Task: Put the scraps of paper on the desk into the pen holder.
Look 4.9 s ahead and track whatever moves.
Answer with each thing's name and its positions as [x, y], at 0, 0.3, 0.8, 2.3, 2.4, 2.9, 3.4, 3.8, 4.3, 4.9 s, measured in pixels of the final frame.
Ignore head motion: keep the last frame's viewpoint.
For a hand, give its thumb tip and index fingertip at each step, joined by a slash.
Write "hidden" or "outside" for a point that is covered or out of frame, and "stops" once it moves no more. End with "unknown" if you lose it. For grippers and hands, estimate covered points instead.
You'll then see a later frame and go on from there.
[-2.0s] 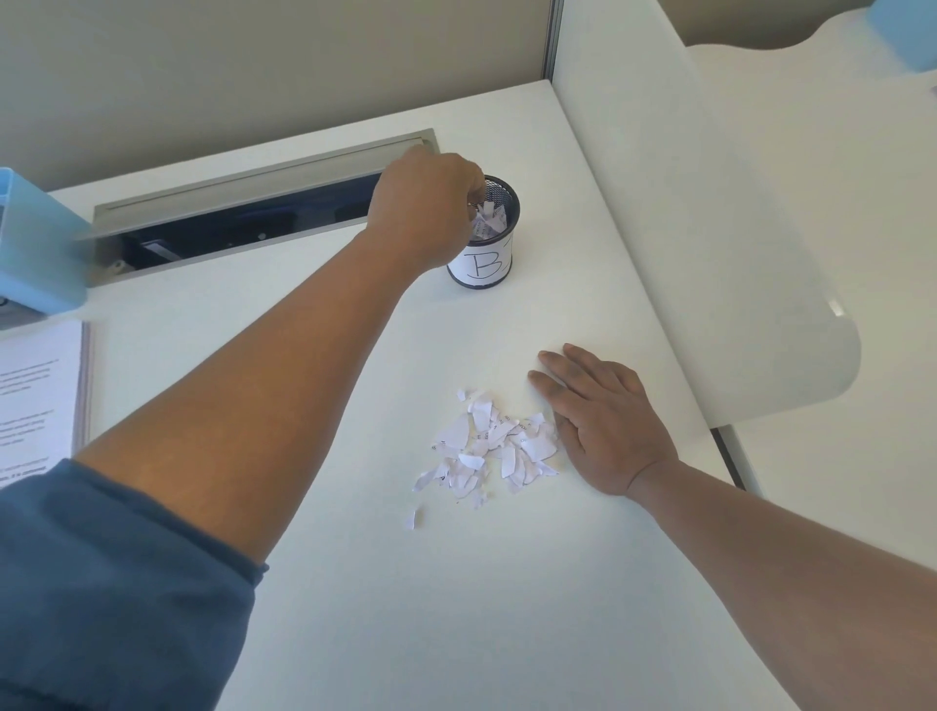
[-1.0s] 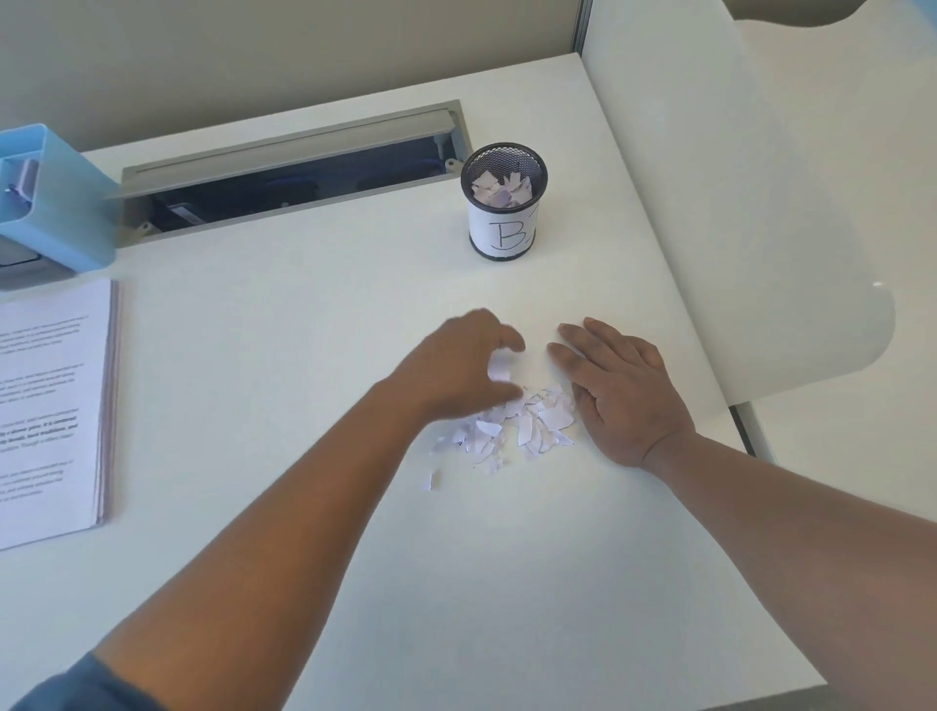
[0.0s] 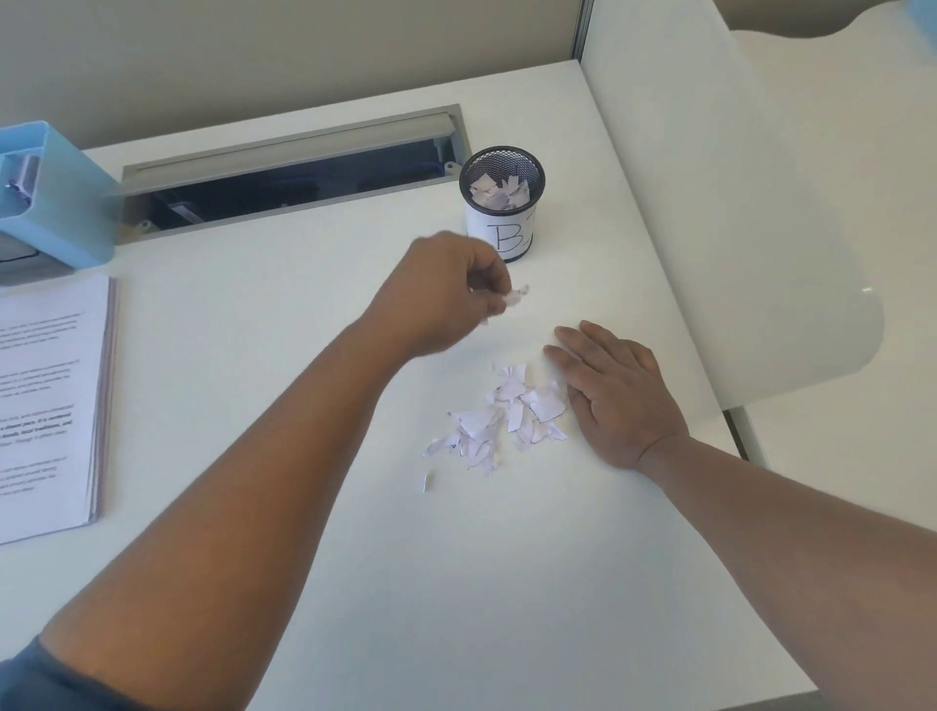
bunch of white paper scraps: [512, 296] [511, 178] hidden hidden hidden hidden hidden hidden hidden hidden
bunch of white paper scraps: [539, 403] [539, 403] [539, 403] [508, 245] [498, 180] hidden hidden hidden hidden hidden
small white paper scrap: hidden hidden hidden [514, 349] [514, 349] [514, 349] [514, 349] [505, 356] [494, 364] [500, 343]
left hand: [500, 301]/[501, 299] [495, 178]/[505, 173] [487, 146]/[514, 147] [507, 232]/[500, 240] [501, 172]/[497, 182] [494, 148]/[515, 145] [546, 246]/[554, 239] [487, 356]/[529, 341] [480, 360]/[508, 327] [477, 336]/[503, 318]

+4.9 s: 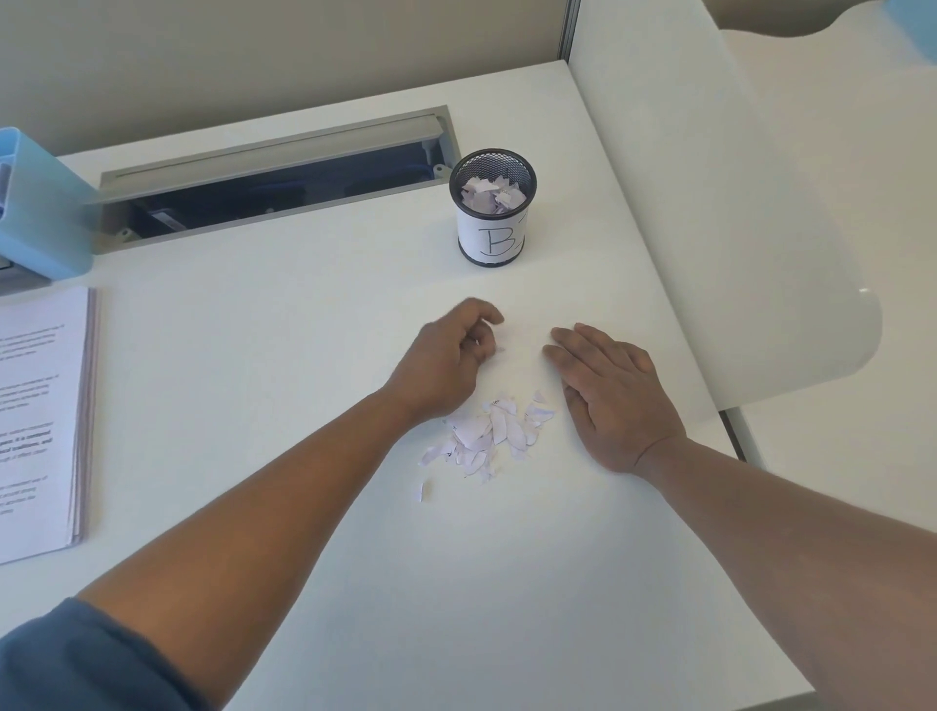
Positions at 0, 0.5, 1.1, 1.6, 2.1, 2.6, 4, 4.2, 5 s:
bunch of white paper scraps: hidden hidden hidden hidden hidden [511, 420] [511, 420] [515, 414] [518, 341]
left hand: [471, 341]/[497, 322] [471, 168]/[484, 147] [487, 356]/[492, 340] [477, 366]/[486, 377] [486, 264]/[491, 270] [471, 175]/[478, 183] [405, 365]/[403, 332] [404, 364]/[399, 328] [402, 363]/[397, 326]
right hand: [576, 382]/[555, 350] [578, 381]/[557, 352] [576, 381]/[555, 352] [575, 381]/[554, 350] [577, 381]/[555, 350] [577, 380]/[556, 351] [550, 391]/[536, 363] [512, 430]/[503, 388] [510, 322]/[510, 323]

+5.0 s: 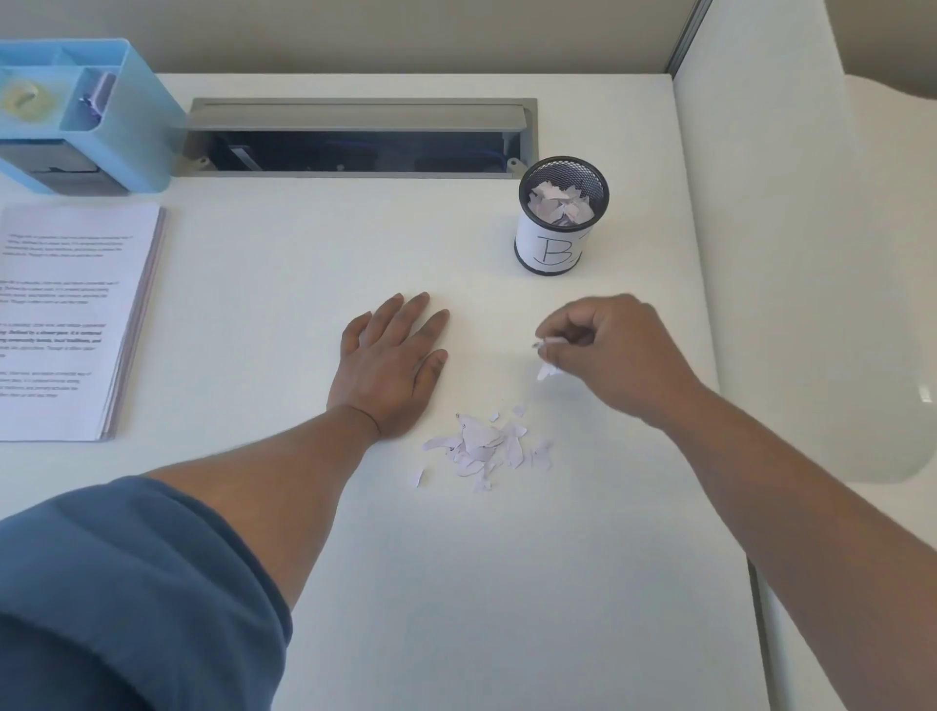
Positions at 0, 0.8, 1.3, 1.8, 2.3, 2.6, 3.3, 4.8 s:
bunch of white paper scraps: [479, 434] [479, 434] [479, 434] [466, 443] [521, 328] [566, 195] hidden hidden
bunch of white paper scraps: hidden hidden hidden hidden [476, 438] [476, 438] [476, 438] [582, 175]
right hand: [546, 338]/[546, 339] [599, 188]/[563, 175] [522, 328]/[508, 311] [481, 447]/[469, 456] [521, 320]/[517, 321] [579, 190]/[566, 183] [541, 279]/[524, 272] [569, 177]/[554, 178]

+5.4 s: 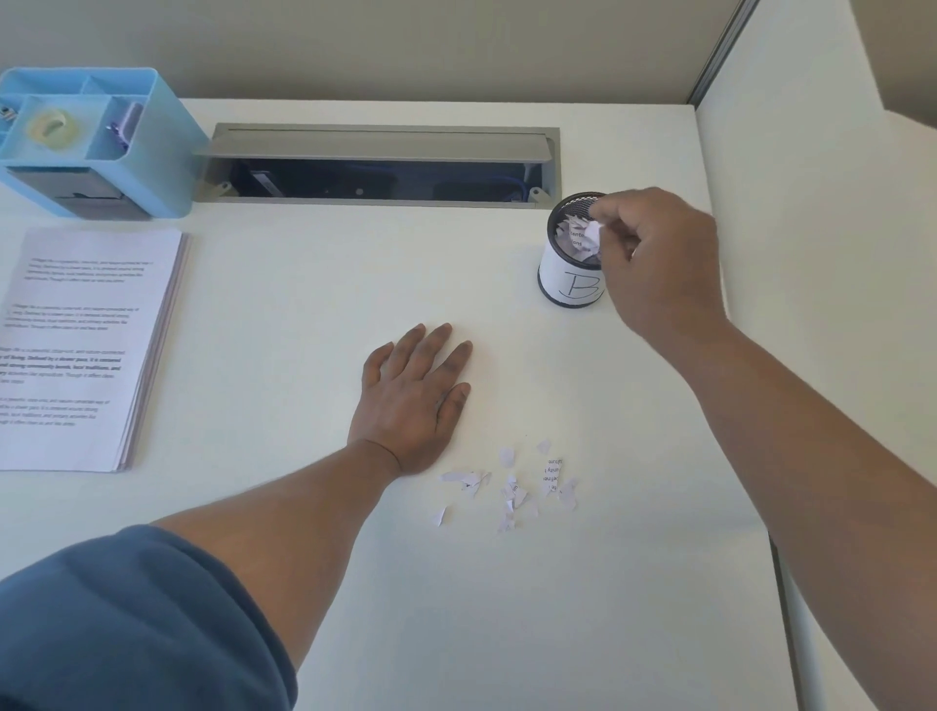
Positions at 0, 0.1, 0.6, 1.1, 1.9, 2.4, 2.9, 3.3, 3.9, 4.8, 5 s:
bunch of white paper scraps: [514, 497] [514, 497] [514, 497] [514, 497] [526, 478] [596, 239] hidden hidden hidden hidden hidden
printed paper scrap: [552, 474] [552, 474] [552, 474] [528, 459] stops
right hand: [611, 238]/[586, 228] [579, 291]/[560, 287] [576, 493]/[548, 454] [498, 506]/[516, 465] [550, 466]/[531, 475] [606, 246]/[595, 243] [621, 212]/[584, 203] [549, 333]/[532, 320] [520, 482]/[495, 466] [557, 386]/[551, 385] [583, 290]/[575, 289]

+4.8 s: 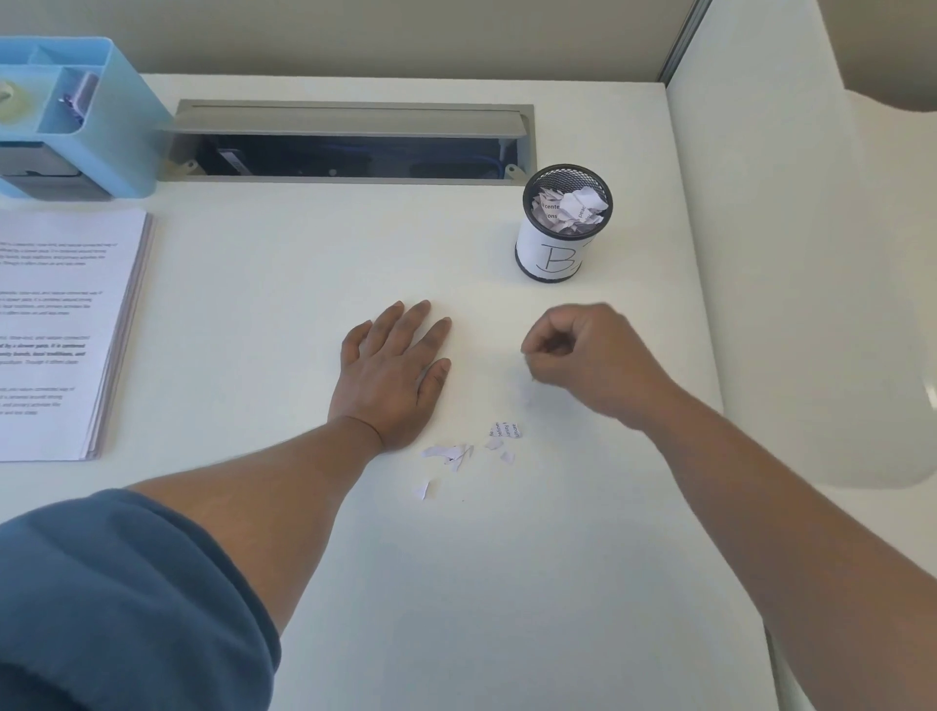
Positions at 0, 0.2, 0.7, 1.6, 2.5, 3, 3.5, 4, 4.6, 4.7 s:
printed paper scrap: [505, 431] [505, 431] [505, 431] [505, 431] [502, 439] [499, 440] [495, 440] stops
right hand: [535, 357]/[530, 355] [559, 260]/[551, 258] [595, 183]/[562, 177] [502, 443]/[518, 376] [497, 451]/[487, 432] [511, 432]/[512, 451] [532, 416]/[511, 421] [485, 459]/[488, 443] [511, 454]/[492, 440] [513, 448]/[499, 434]

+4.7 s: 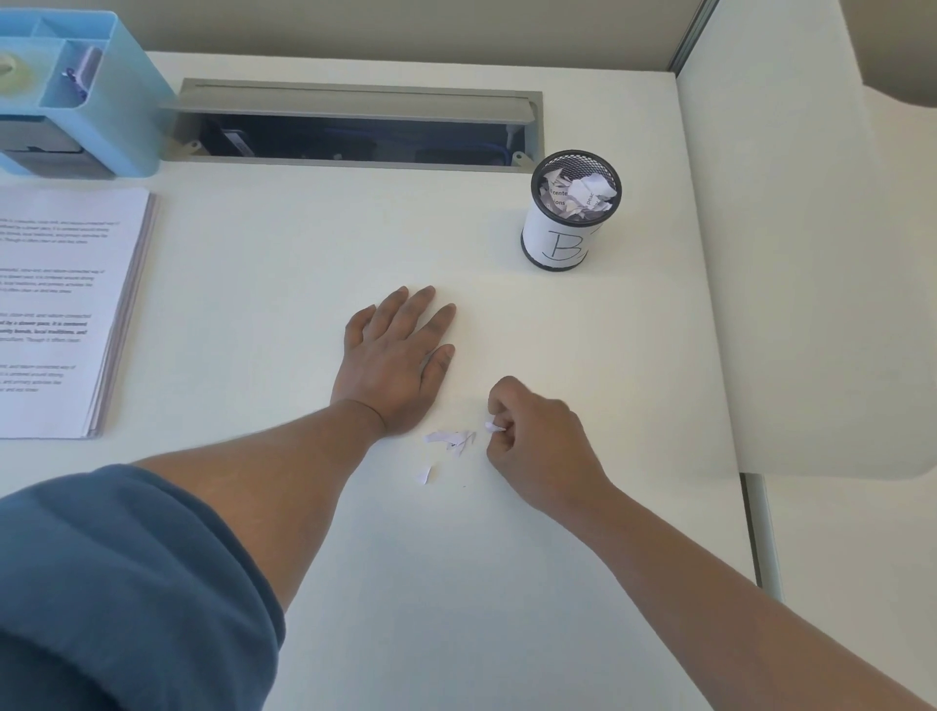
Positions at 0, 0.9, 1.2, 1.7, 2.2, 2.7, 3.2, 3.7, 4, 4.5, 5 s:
printed paper scrap: [495, 427] [572, 170] hidden hidden hidden hidden hidden hidden hidden hidden hidden
bunch of white paper scraps: [452, 438] [452, 438] [452, 438] [452, 438] [452, 438] [461, 425] [472, 440] [472, 430] [510, 367] [565, 187] hidden
right hand: [517, 434]/[502, 420] [599, 179]/[577, 169] [605, 177]/[577, 165] [551, 260]/[530, 249] [456, 452]/[466, 431] [481, 422]/[466, 436] [493, 433]/[465, 439] [505, 426]/[498, 439] [529, 378]/[524, 379] [587, 184]/[575, 188] [606, 172]/[583, 164]

